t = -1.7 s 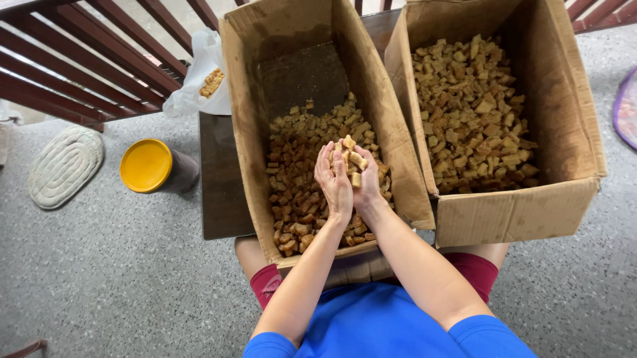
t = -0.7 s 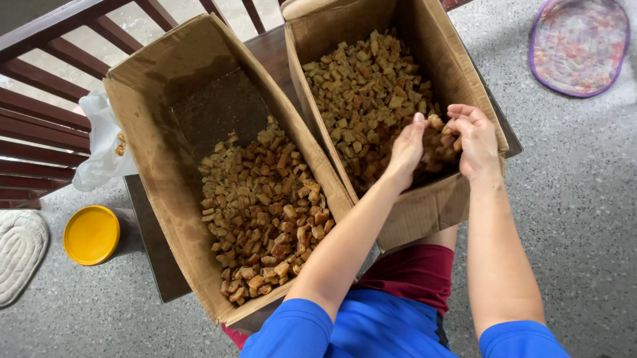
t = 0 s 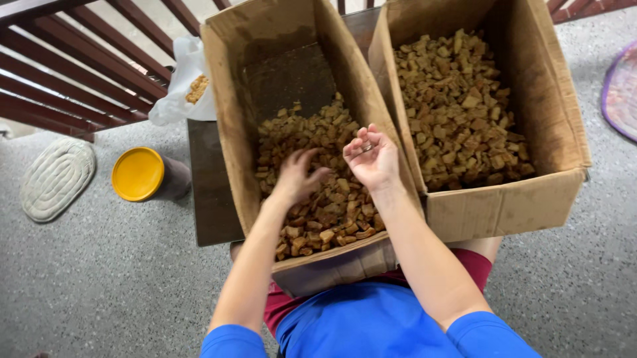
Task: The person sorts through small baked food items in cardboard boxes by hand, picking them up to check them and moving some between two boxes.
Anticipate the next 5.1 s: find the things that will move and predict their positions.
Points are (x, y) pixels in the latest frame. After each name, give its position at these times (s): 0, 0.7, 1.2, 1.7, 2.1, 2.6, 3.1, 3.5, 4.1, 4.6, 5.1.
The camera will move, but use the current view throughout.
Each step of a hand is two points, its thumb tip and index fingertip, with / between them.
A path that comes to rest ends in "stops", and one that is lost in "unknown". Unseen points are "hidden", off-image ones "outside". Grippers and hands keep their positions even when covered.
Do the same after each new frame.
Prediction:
handful of golden baked pieces: hidden hidden (288, 189) (303, 168) (315, 173) (321, 174) (332, 168) (337, 170) (336, 166) stops
left hand: (329, 172)/(314, 150) (359, 240)/(345, 196) (283, 171)/(294, 169) (296, 149)/(304, 142) (300, 148)/(305, 138) (318, 146)/(326, 138) (302, 191)/(288, 174) (324, 245)/(311, 213) (317, 235)/(311, 216) (290, 181)/(300, 175) (316, 162)/(322, 159)
right hand: (368, 134)/(373, 127) (357, 142)/(357, 140) (344, 143)/(336, 140) (338, 142)/(312, 149) (342, 142)/(314, 148) (341, 143)/(312, 152) (352, 145)/(326, 148) (355, 147)/(333, 151) (357, 141)/(332, 141) (353, 143)/(325, 144) (343, 145)/(318, 148)

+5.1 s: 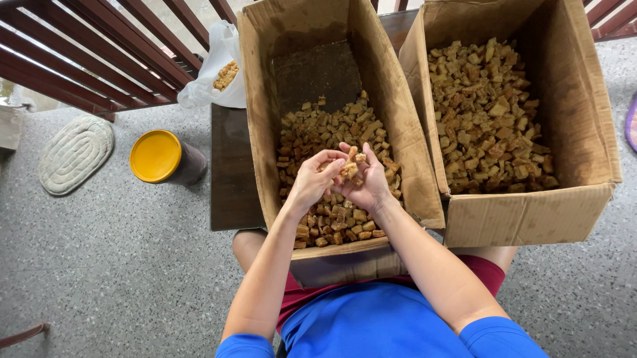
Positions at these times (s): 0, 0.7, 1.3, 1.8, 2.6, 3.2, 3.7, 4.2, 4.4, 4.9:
handful of golden baked pieces: (353, 166) (349, 165) (353, 168) (354, 166) (347, 168) (370, 158) (361, 162) (352, 167) (350, 166) (359, 166)
left hand: (341, 159)/(347, 157) (344, 174)/(340, 154) (328, 158)/(343, 157) (315, 163)/(326, 153) (327, 168)/(320, 132) (342, 203)/(332, 183) (302, 202)/(315, 186) (337, 162)/(347, 148) (322, 151)/(322, 135) (352, 179)/(363, 152)
right hand: (367, 146)/(342, 146) (358, 149)/(345, 146) (370, 144)/(345, 146) (377, 138)/(344, 137) (370, 142)/(343, 145) (395, 138)/(376, 143) (386, 140)/(362, 138) (370, 140)/(339, 141) (375, 140)/(348, 140) (379, 143)/(348, 138)

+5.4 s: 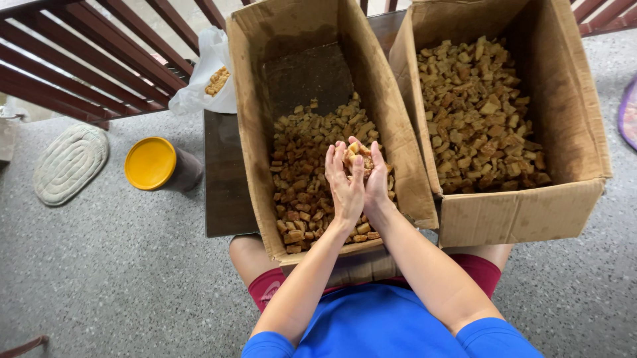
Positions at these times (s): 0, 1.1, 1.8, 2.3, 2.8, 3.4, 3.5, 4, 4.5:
handful of golden baked pieces: hidden hidden hidden hidden hidden (322, 199) (311, 194) (330, 175) (316, 167)
left hand: (359, 158)/(343, 142) (350, 100)/(356, 97) (349, 196)/(338, 169) (332, 146)/(318, 135) (356, 230)/(345, 194) (329, 199)/(331, 185) (311, 169)/(325, 168) (343, 164)/(340, 156) (314, 141)/(316, 135)
right hand: (378, 143)/(350, 137) (504, 121)/(507, 116) (375, 155)/(375, 155) (377, 154)/(376, 155) (377, 155)/(376, 156) (375, 151)/(371, 151) (373, 147)/(364, 148) (360, 146)/(337, 151) (360, 144)/(330, 152)

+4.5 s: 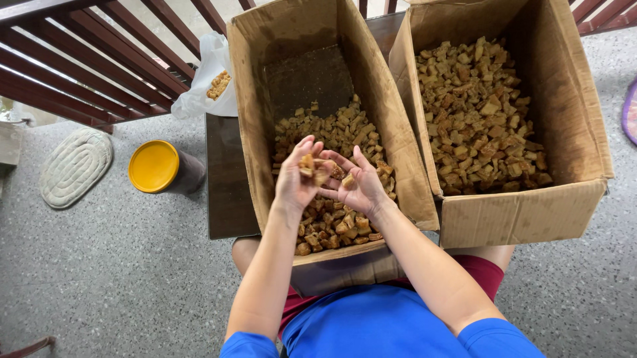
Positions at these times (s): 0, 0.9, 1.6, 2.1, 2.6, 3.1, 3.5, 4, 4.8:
handful of golden baked pieces: (315, 170) (339, 181) (339, 184) (347, 182) (363, 166) (365, 166) (362, 167) (354, 173) (346, 175)
left hand: (312, 145)/(314, 139) (336, 139)/(351, 141) (331, 139)/(342, 138) (339, 158)/(347, 139) (311, 175)/(298, 158) (352, 240)/(347, 205) (318, 210)/(327, 194) (342, 180)/(350, 168) (352, 140)/(359, 132)
right hand: (357, 146)/(328, 155) (359, 147)/(332, 154) (354, 147)/(323, 154) (354, 149)/(330, 153) (371, 149)/(364, 140) (382, 147)/(362, 138) (388, 145)/(358, 139) (376, 142)/(339, 143) (363, 143)/(333, 145)

